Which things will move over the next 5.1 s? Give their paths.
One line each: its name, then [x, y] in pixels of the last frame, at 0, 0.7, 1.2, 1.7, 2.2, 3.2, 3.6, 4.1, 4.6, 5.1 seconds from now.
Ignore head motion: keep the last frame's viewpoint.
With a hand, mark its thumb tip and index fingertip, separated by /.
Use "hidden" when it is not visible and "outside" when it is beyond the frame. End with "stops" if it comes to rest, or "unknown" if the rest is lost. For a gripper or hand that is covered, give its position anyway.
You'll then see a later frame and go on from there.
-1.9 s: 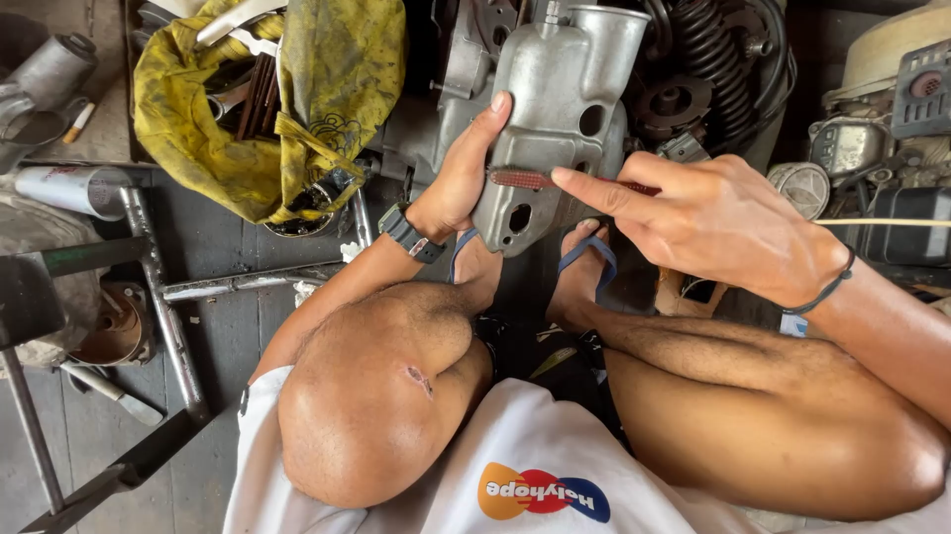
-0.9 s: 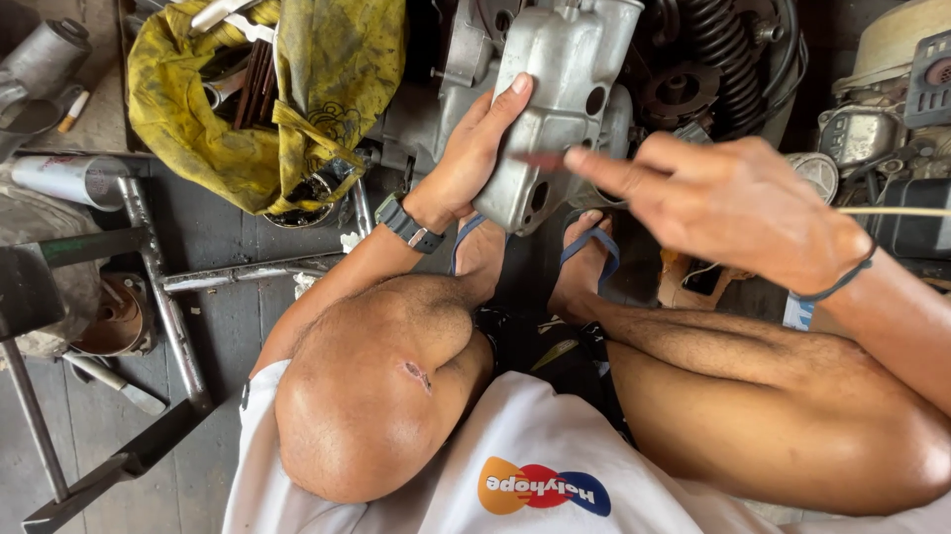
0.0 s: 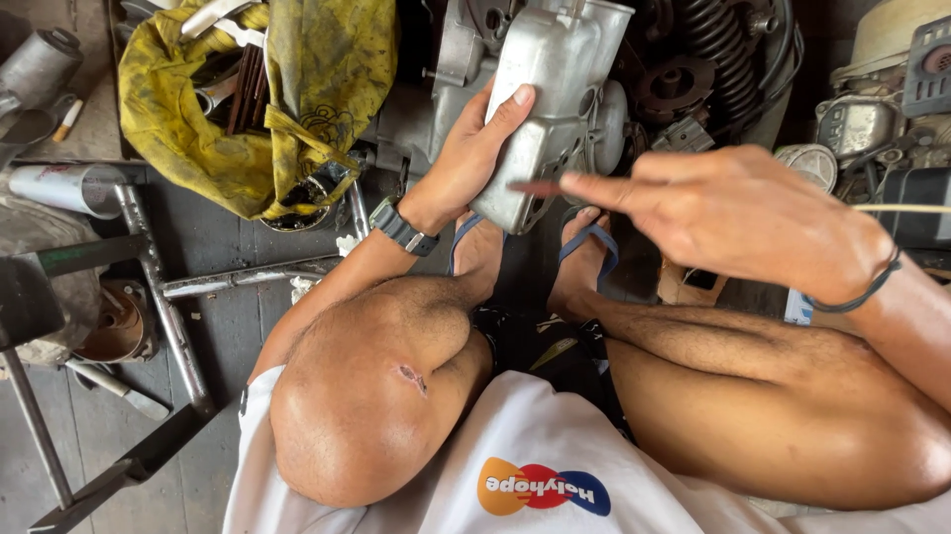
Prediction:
small red wire brush: [560, 188] [580, 153] [564, 185] [566, 192] [581, 150] [551, 198] [565, 164] [553, 193] [544, 221] [557, 194]
left hand: [520, 100]/[530, 78] [525, 94]/[533, 61] [533, 98]/[533, 50] [535, 93]/[542, 61] [528, 92]/[535, 56] [503, 83]/[514, 80] [492, 78]/[521, 87] [501, 88]/[518, 95] [498, 87]/[519, 99] [496, 85]/[514, 90]
right hand: [665, 206]/[671, 221] [686, 190]/[646, 166] [665, 219]/[584, 168] [652, 221]/[584, 181] [680, 195]/[679, 191] [654, 215]/[607, 201] [660, 189]/[615, 168] [653, 211]/[660, 221] [646, 241]/[560, 206] [658, 212]/[664, 220]

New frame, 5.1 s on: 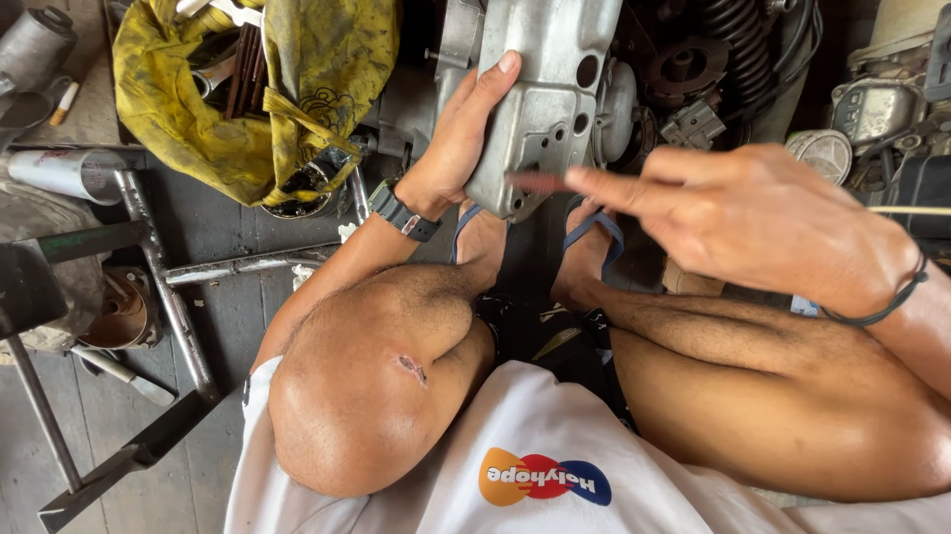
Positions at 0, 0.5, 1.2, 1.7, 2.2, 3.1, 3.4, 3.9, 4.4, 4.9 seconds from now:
silver metal engine cover: [545, 86] [546, 89] [551, 93] [550, 93] [549, 91] [556, 99] [558, 101] [556, 97] stops
small red wire brush: [563, 182] [568, 167] [554, 212] [568, 177] [555, 193] [560, 176] [556, 184] [556, 159] [541, 145] [507, 203]
left hand: [499, 67]/[518, 71] [502, 69]/[522, 73] [508, 73]/[523, 77] [508, 73]/[524, 74] [508, 72]/[526, 69] [511, 76]/[530, 77] [512, 79]/[536, 89] [509, 71]/[544, 95] [505, 69]/[538, 81] [502, 65]/[534, 77]
right hand: [669, 201]/[675, 209] [664, 189]/[586, 150] [660, 228]/[582, 199] [662, 196]/[581, 158] [660, 206]/[603, 192] [663, 196]/[623, 178] [659, 197]/[604, 178] [651, 190]/[572, 146] [614, 180]/[551, 130] [608, 225]/[568, 207]

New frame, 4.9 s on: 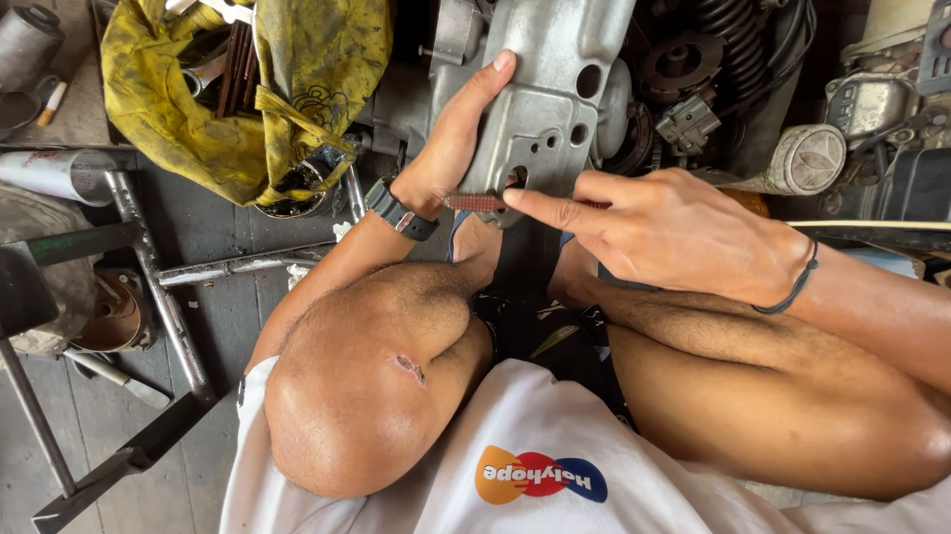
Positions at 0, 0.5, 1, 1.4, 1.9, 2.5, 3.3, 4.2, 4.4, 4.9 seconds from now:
small red wire brush: [502, 203] [527, 164] [512, 191] [533, 156] [511, 205] [509, 212] [513, 201] [503, 208] [521, 164] [503, 206]
left hand: [496, 65]/[529, 77] [495, 66]/[539, 72] [497, 64]/[531, 75] [498, 66]/[540, 75] [498, 65]/[529, 88] stops
right hand: [603, 225]/[564, 206] [599, 191]/[586, 174] [606, 206]/[527, 171] [607, 187]/[549, 144] [609, 221]/[525, 187] [609, 228]/[524, 196] [605, 224]/[528, 187] [602, 229]/[518, 194] [603, 199]/[533, 154] [603, 226]/[516, 189]

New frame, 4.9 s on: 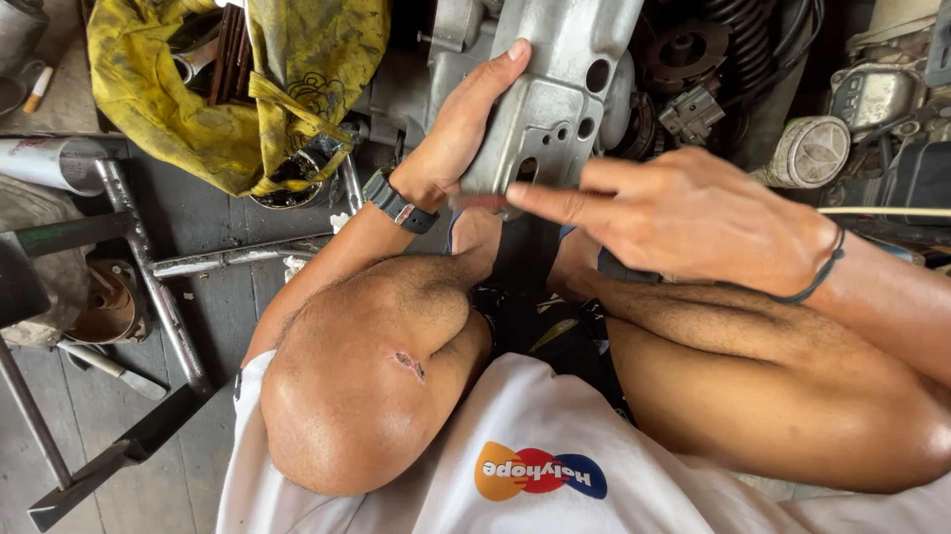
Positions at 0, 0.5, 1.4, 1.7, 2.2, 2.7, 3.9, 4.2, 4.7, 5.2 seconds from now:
small red wire brush: [507, 200] [521, 179] [534, 145] [531, 155] [514, 201] [551, 133] [572, 125] [571, 134] [581, 124] [590, 116]
left hand: [509, 53]/[536, 85] [514, 57]/[538, 74] [510, 53]/[543, 83] [513, 56]/[546, 75] [514, 62]/[532, 79] [517, 65]/[539, 81] [514, 69]/[537, 93] [511, 68]/[532, 98] [499, 60]/[533, 97] [485, 64]/[525, 62]
right hand: [608, 221]/[520, 183] [610, 204]/[533, 161] [614, 182]/[550, 137] [621, 178]/[598, 179] [620, 222]/[530, 188] [639, 158]/[565, 117] [666, 145]/[598, 106] [664, 154]/[616, 125] [679, 157]/[688, 179] [678, 140]/[609, 99]

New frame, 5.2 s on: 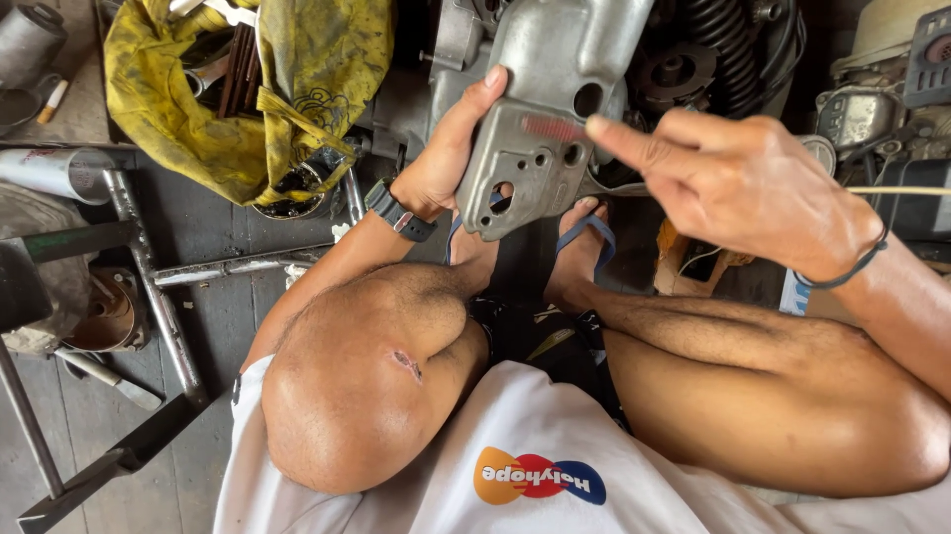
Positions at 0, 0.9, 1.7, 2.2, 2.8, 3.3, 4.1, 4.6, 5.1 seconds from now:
small red wire brush: [581, 132] [546, 166] [552, 158] [524, 209] [523, 210] [539, 164] [518, 211] [520, 214] [521, 191]
left hand: [482, 83]/[518, 83] [502, 89]/[531, 113] [504, 94]/[531, 134] [508, 87]/[528, 95] [509, 85]/[527, 106] [503, 74]/[529, 93] stops
right hand: [664, 155]/[599, 117] [638, 189]/[562, 150] [643, 176]/[584, 152] [622, 224]/[537, 192] [608, 236]/[536, 198] [627, 186]/[555, 150] [611, 224]/[528, 195] [609, 225]/[529, 195] [599, 202]/[533, 174]

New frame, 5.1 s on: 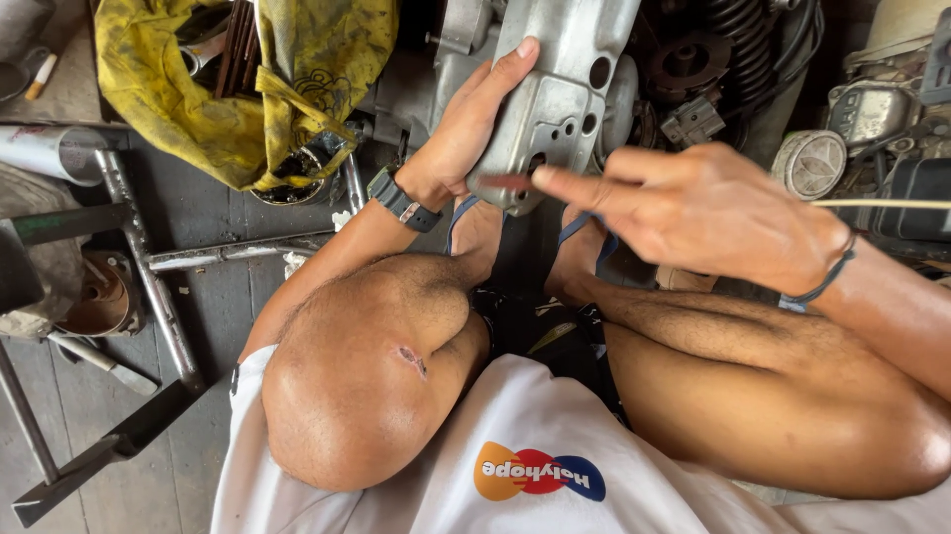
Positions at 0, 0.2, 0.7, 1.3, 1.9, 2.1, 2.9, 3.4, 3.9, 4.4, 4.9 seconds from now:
small red wire brush: [532, 182] [537, 159] [514, 196] [519, 191] [517, 203] [518, 203] [534, 162] [519, 196] [523, 194] [540, 168] [531, 185]
right hand: [613, 196]/[545, 165] [621, 188]/[546, 153] [601, 219]/[530, 176] [606, 209]/[550, 181] [608, 214]/[533, 177] [606, 225]/[531, 189] [615, 191]/[548, 151] [609, 212]/[531, 179] [613, 208]/[537, 183] [622, 186]/[549, 153] [611, 195]/[544, 160]

